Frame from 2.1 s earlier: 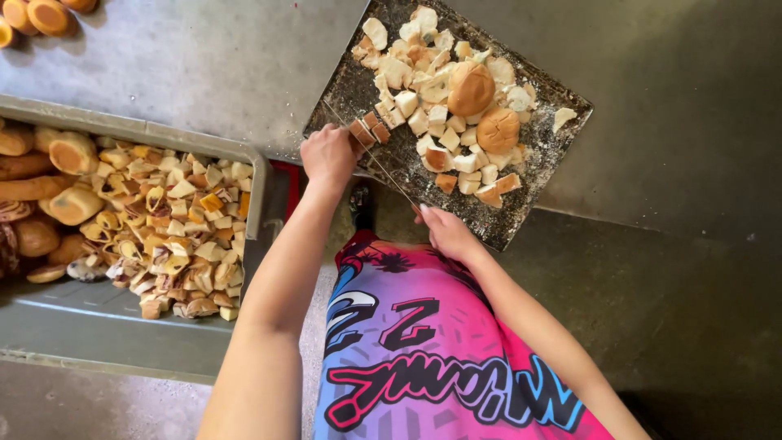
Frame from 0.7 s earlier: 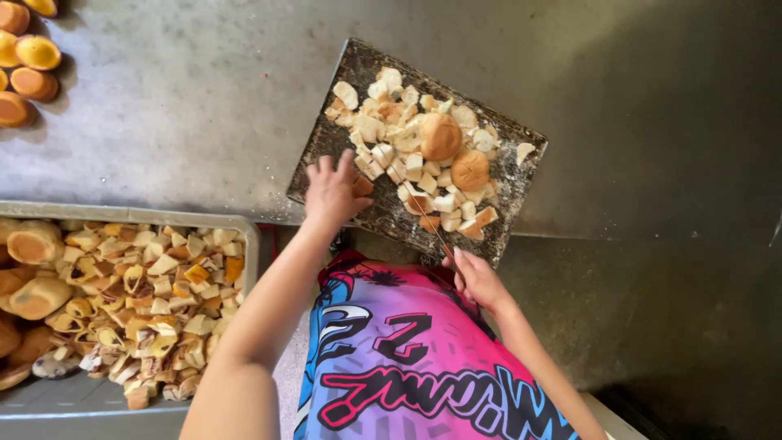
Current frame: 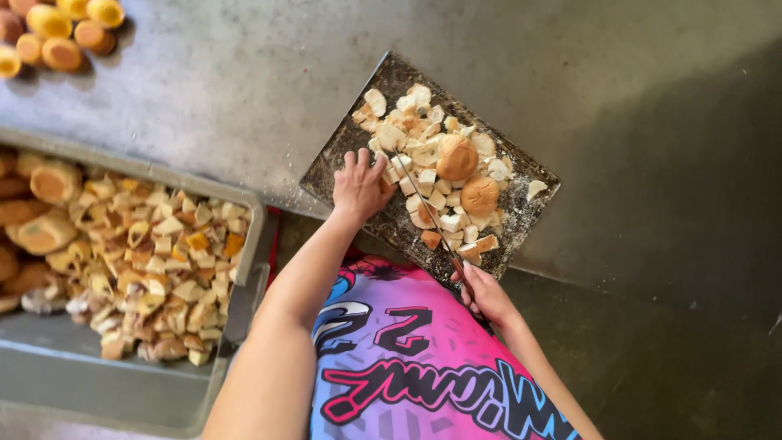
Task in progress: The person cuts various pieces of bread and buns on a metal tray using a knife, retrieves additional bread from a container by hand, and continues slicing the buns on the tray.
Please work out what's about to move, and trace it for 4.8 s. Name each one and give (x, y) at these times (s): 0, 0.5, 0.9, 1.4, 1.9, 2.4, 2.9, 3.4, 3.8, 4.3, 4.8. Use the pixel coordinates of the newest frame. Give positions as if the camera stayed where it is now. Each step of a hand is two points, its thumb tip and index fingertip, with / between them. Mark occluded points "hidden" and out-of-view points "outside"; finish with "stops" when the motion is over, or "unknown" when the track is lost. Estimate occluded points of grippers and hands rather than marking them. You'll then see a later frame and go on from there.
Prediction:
long serrated knife with wooden handle: (437, 227) (460, 201) (442, 185) (484, 204) (509, 225) (506, 193) (517, 189) (518, 196) (529, 197) (431, 114) (206, 150)
sliced bread piece with brown crust: (382, 181) (305, 177) (83, 270) hidden hidden hidden hidden hidden hidden hidden hidden
large handful of bread cubes: (442, 225) (442, 225) (442, 225) (442, 225) (453, 233) (454, 235) (454, 236) (457, 239) (462, 236) (377, 208) (110, 296)
left hand: (389, 187)/(380, 161) (315, 173)/(303, 163) (90, 274)/(16, 266) (417, 206)/(436, 160) (428, 243)/(450, 184) (429, 254)/(455, 192) (445, 268)/(459, 197) (451, 256)/(462, 213) (451, 258)/(466, 215) (376, 237)/(363, 192) (132, 321)/(46, 290)
right hand: (469, 264)/(455, 279) (488, 246)/(466, 258) (470, 235)/(449, 245) (499, 261)/(476, 266) (482, 288)/(494, 288) (477, 256)/(496, 247) (475, 243)/(487, 242) (478, 241)/(480, 233) (487, 237)/(482, 226) (400, 208)/(395, 190) (243, 229)/(222, 208)

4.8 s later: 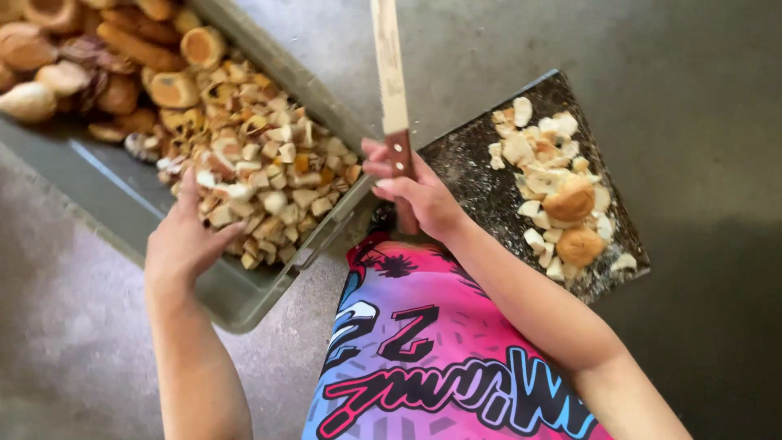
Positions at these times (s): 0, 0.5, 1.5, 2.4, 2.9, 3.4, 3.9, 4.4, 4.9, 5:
long serrated knife with wooden handle: (393, 98) (635, 213) (621, 246) (611, 185) (456, 122) (646, 328) (643, 285) (536, 206) (509, 233) (509, 235)
small handful of bread cubes: (540, 235) (540, 235) (556, 265) (515, 223) (311, 155) hidden hidden hidden hidden hidden
round golden bun: (579, 246) (579, 246) (579, 246) (579, 246) (579, 246) (589, 252) (562, 240) (493, 197) (486, 207) (485, 207)
left hand: (245, 226)/(187, 167) (461, 178)/(482, 148) (552, 280)/(575, 240) (510, 243)/(531, 200) (336, 192)/(282, 144) (585, 271)/(616, 232) (567, 259)/(577, 224) (510, 228)/(516, 175) (497, 228)/(516, 190) (497, 226)/(515, 191)
right hand: (390, 184)/(378, 157) (566, 280)/(577, 266) (553, 279)/(565, 277) (523, 248)/(532, 221) (449, 244)/(445, 210) (582, 357)/(587, 345) (597, 340)/(592, 327) (545, 284)/(540, 280) (527, 293)/(516, 308) (526, 299)/(514, 312)

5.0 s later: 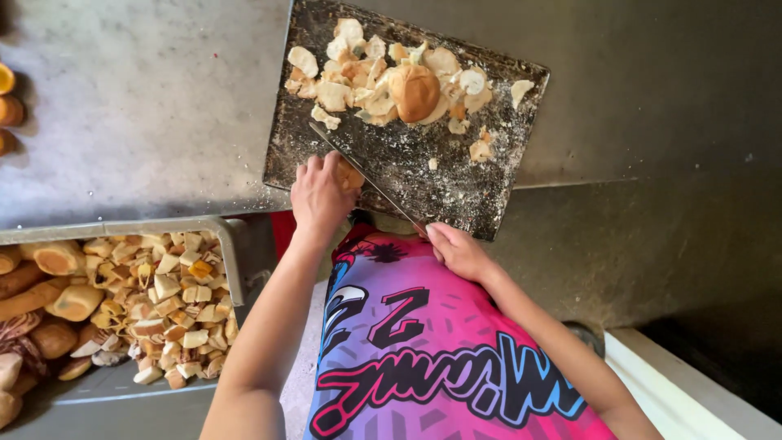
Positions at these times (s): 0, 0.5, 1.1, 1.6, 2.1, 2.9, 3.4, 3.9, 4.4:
long serrated knife with wooden handle: (376, 188) (386, 201) (372, 188) (376, 190) (438, 232) (355, 197) (343, 204) (381, 187) (382, 178)
round golden bun: (346, 176) (344, 173) (343, 173) (344, 173) (329, 170) (390, 177) (393, 183) (380, 179) (366, 180)
left hand: (353, 194)/(337, 155) (353, 190)/(331, 155) (352, 190)/(335, 158) (347, 187)/(333, 159) (313, 178)/(317, 150) (359, 162)/(392, 162) (371, 164)/(396, 168) (354, 161)/(381, 161) (338, 165)/(365, 159)
right hand: (431, 231)/(433, 247) (443, 246)/(440, 255) (425, 230)/(423, 241) (432, 232)/(424, 247) (492, 263)/(478, 273) (437, 236)/(436, 217) (430, 233)/(431, 213) (453, 225)/(454, 206) (447, 220)/(446, 207)

